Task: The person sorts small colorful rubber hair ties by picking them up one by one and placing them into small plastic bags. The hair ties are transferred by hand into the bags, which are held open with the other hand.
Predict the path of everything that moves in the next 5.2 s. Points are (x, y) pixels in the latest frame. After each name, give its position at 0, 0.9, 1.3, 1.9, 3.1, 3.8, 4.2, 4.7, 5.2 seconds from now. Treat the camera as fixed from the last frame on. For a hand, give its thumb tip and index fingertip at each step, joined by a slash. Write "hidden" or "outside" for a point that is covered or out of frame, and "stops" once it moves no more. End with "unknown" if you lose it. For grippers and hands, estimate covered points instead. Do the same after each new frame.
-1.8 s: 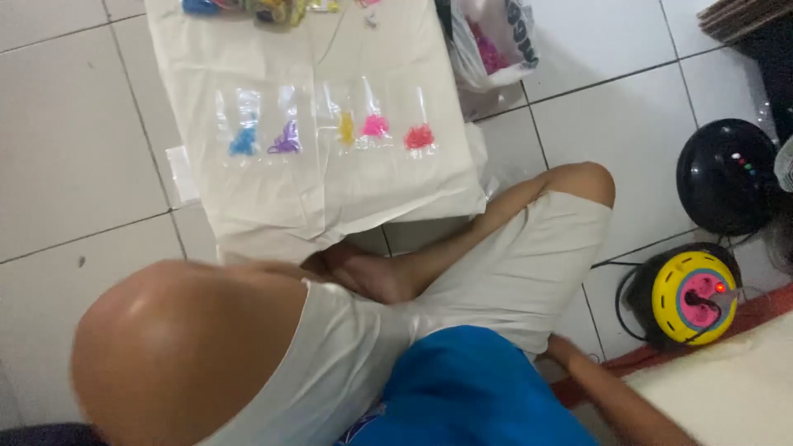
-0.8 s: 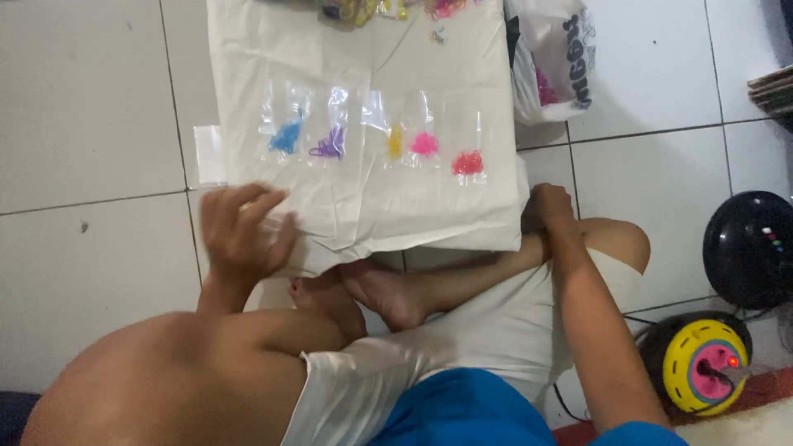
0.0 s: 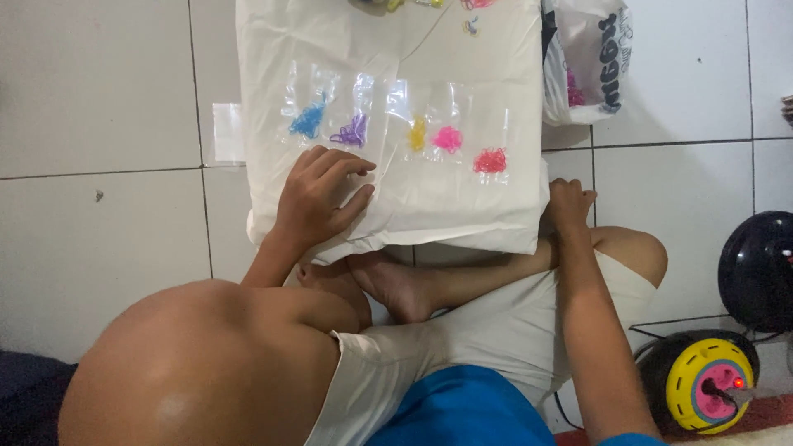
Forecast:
small clear bag of yellow hair ties: (419, 128) (419, 128) (419, 128) hidden hidden (391, 140) (390, 142) stops
small clear bag of pink hair ties: (447, 133) (447, 133) (447, 133) hidden hidden (404, 137) (409, 142) (407, 148) (398, 146)
small clear bag of red hair ties: (491, 155) (491, 155) (491, 155) (491, 155) (438, 147) (423, 131) (429, 138) (426, 143) (418, 140)
left hand: (370, 183)/(371, 169) (381, 180)/(382, 165) (387, 175)/(387, 161) (469, 180)/(468, 146) (446, 157)/(436, 126) (431, 135)/(418, 118) (432, 140)/(423, 127) (430, 145)/(424, 124) (419, 145)/(414, 118)
right hand: (545, 198)/(548, 203) (533, 234)/(537, 234) (577, 190)/(584, 182) (474, 48)/(472, 23) (476, 51)/(474, 46) (473, 43)/(475, 45) (466, 34)/(467, 36) (466, 41)/(466, 42) (474, 40)/(467, 41)

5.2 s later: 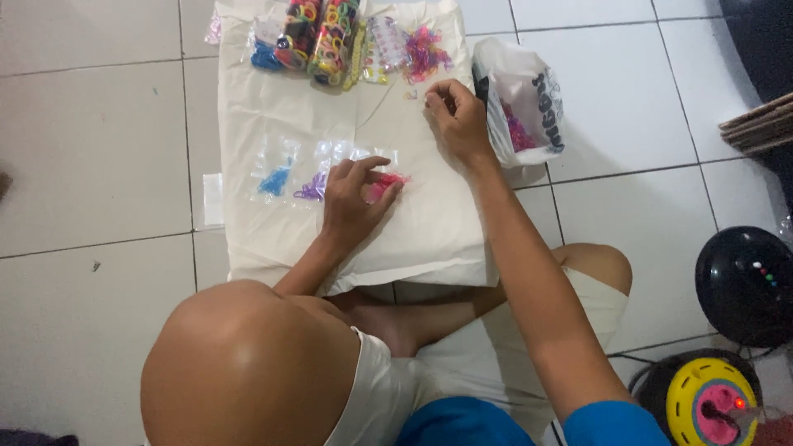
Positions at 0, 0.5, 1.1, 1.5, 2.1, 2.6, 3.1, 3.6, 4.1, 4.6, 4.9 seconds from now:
small clear bag of blue hair ties: (275, 178) (275, 178) (269, 181) (275, 164) (325, 162) (326, 166) (333, 172) (324, 173) (276, 180) (283, 175) (281, 173)
small clear bag of yellow hair ties: (368, 190) (360, 175) stops
left hand: (395, 186)/(387, 163) (387, 182)/(370, 155) (279, 187)/(254, 179) (281, 175)/(235, 154) (332, 170)/(308, 146) (338, 170)/(316, 144) (351, 180)/(332, 147) (344, 180)/(324, 146) (293, 176)/(262, 147) (301, 177)/(259, 141) (301, 178)/(259, 143)
right hand: (430, 99)/(425, 100) (425, 106)/(425, 106) (428, 101)/(426, 106) (427, 100)/(425, 104) (351, 122)/(349, 124) (346, 137)/(337, 144) (388, 166)/(364, 166) (389, 149)/(350, 138) (446, 101)/(432, 83) (431, 96)/(431, 92) (428, 99)/(427, 99)

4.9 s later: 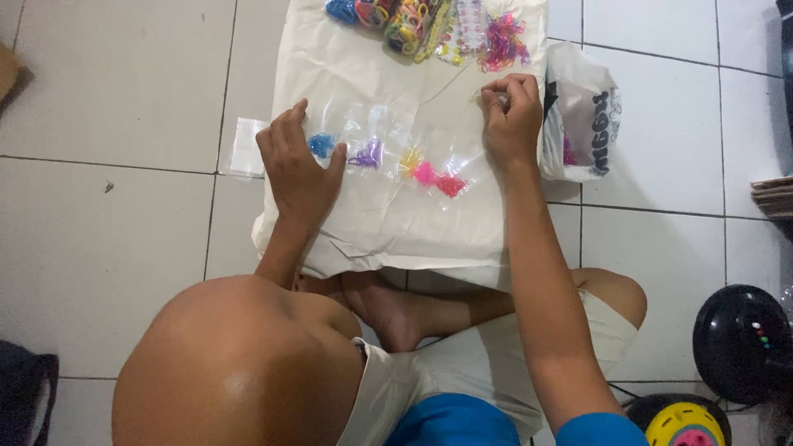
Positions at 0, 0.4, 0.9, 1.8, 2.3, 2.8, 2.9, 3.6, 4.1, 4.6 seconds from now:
left hand: (338, 149)/(305, 103) (371, 150)/(341, 120) (383, 163)/(353, 120) (376, 158)/(366, 137) (372, 155)/(364, 133) (369, 154)/(359, 128) (368, 153)/(357, 126) (367, 155)/(350, 111) (367, 150)/(357, 122) (411, 167)/(395, 144)
right hand: (486, 95)/(484, 95) (481, 95)/(481, 97) (478, 95)/(478, 99) (440, 102)/(443, 104) (393, 122)/(398, 125) (473, 92)/(472, 81) (495, 98)/(494, 84) (506, 92)/(508, 92) (495, 92)/(502, 88) (496, 91)/(497, 96)

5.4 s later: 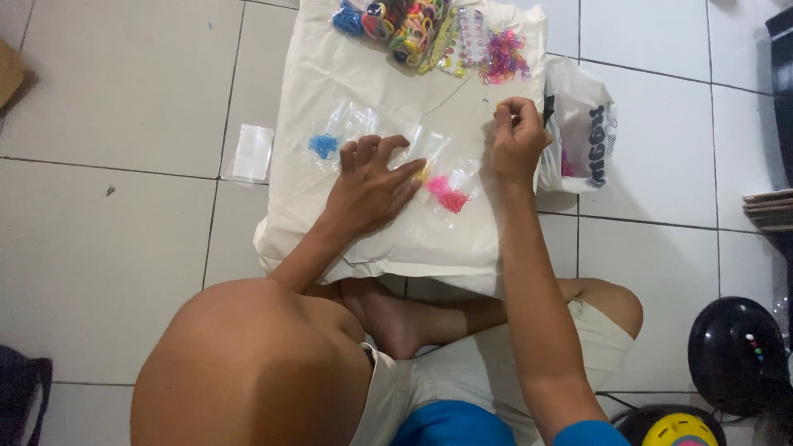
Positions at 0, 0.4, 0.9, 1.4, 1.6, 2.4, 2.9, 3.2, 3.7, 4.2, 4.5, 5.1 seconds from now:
small clear bag of yellow hair ties: (423, 172) (423, 168) (429, 173) (426, 179) (419, 174) (405, 181) (405, 182) (405, 183) (386, 195) (392, 190) stops
small clear bag of pink hair ties: (439, 185) (448, 184) (468, 169) hidden hidden hidden (466, 131) stops
small clear bag of red hair ties: (455, 198) (472, 182) (477, 178) (488, 171) stops
left hand: (416, 182)/(416, 167) (415, 182)/(407, 148) (421, 186)/(398, 135) (416, 172)/(405, 149) (404, 164)/(402, 157) (399, 165)/(404, 160) (399, 169)/(398, 164) (398, 171)/(397, 165) (395, 165)/(401, 162) (400, 173)/(402, 166) (402, 175)/(401, 166) (404, 178)/(401, 167)
right hand: (500, 107)/(497, 111) (427, 206)/(428, 192) (452, 163)/(456, 163) (420, 144)/(424, 144) (435, 143)/(432, 144) (423, 144)/(419, 146) (425, 147)/(422, 149) (413, 145)/(413, 143) (407, 158)/(403, 154) (410, 157)/(409, 152) (419, 153)/(416, 150) (411, 162)/(411, 157)

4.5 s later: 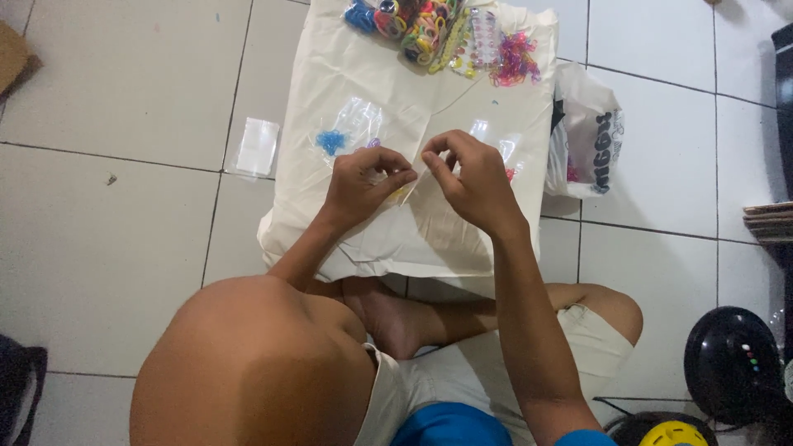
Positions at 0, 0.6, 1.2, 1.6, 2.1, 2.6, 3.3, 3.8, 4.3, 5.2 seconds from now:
small clear bag of blue hair ties: (332, 139) (332, 139) (332, 139) (332, 139) (332, 139) (332, 139) (332, 139) (317, 140) (304, 126) (377, 174)
small clear bag of yellow hair ties: (398, 191) (395, 190) (390, 192) (388, 194) (431, 189) (434, 193) (427, 194) stops
tiny blue hair tie: (494, 103) (494, 103) (494, 103) (494, 103) (494, 103) (494, 103) hidden hidden hidden (430, 150)
left hand: (408, 174)/(408, 165) (411, 177)/(408, 166) (404, 166)/(408, 161) (402, 164)/(408, 156) (414, 187)/(414, 144) (405, 183)/(424, 148) (402, 162)/(400, 138) (333, 137)/(301, 104) (323, 120)/(306, 115) (398, 183)/(384, 145)
right hand: (427, 152)/(425, 149) (419, 161)/(420, 155) (418, 168)/(415, 163) (417, 171)/(411, 165) (446, 148)/(449, 155) (434, 154)/(432, 151) (493, 108)/(494, 105) (497, 105)/(496, 112) (492, 107)/(494, 114) (433, 147)/(437, 146)

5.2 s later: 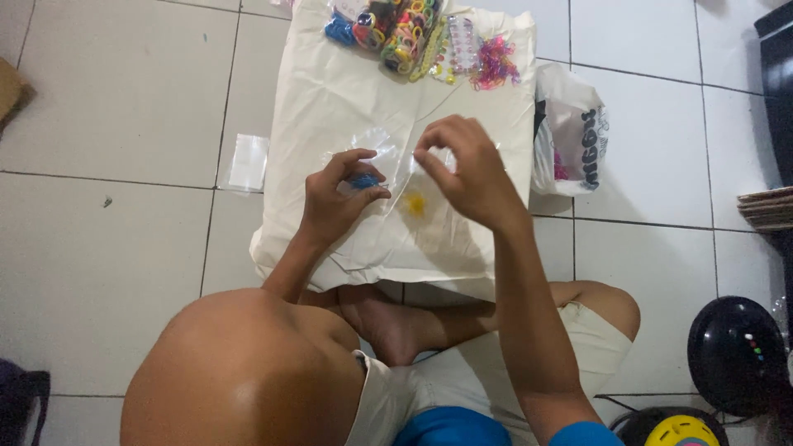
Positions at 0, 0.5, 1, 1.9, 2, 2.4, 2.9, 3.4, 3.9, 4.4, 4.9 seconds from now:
small clear bag of blue hair ties: (364, 181) (364, 183) (355, 174) (315, 164) (318, 166) (329, 163) (316, 165) (367, 196) (362, 196) (359, 194) (366, 197)
tiny blue hair tie: (416, 155) (408, 160) hidden hidden hidden hidden hidden hidden (402, 186) (395, 180) hidden
left hand: (388, 189)/(372, 153) (388, 192)/(376, 157) (381, 179)/(363, 149) (326, 154)/(294, 118) (324, 151)/(293, 117) (320, 146)/(286, 117) (306, 133)/(308, 120) (387, 194)/(379, 164) (390, 198)/(383, 169) (386, 194)/(381, 168) (378, 181)/(380, 169)
right hand: (418, 152)/(422, 151) (411, 158)/(411, 154) (420, 149)/(422, 147) (472, 133)/(472, 135) (491, 144)/(489, 147) (483, 150)/(480, 156) (478, 148)/(478, 156) (404, 174)/(404, 175) (400, 186)/(401, 179) (400, 181)/(398, 179) (391, 184)/(390, 181)

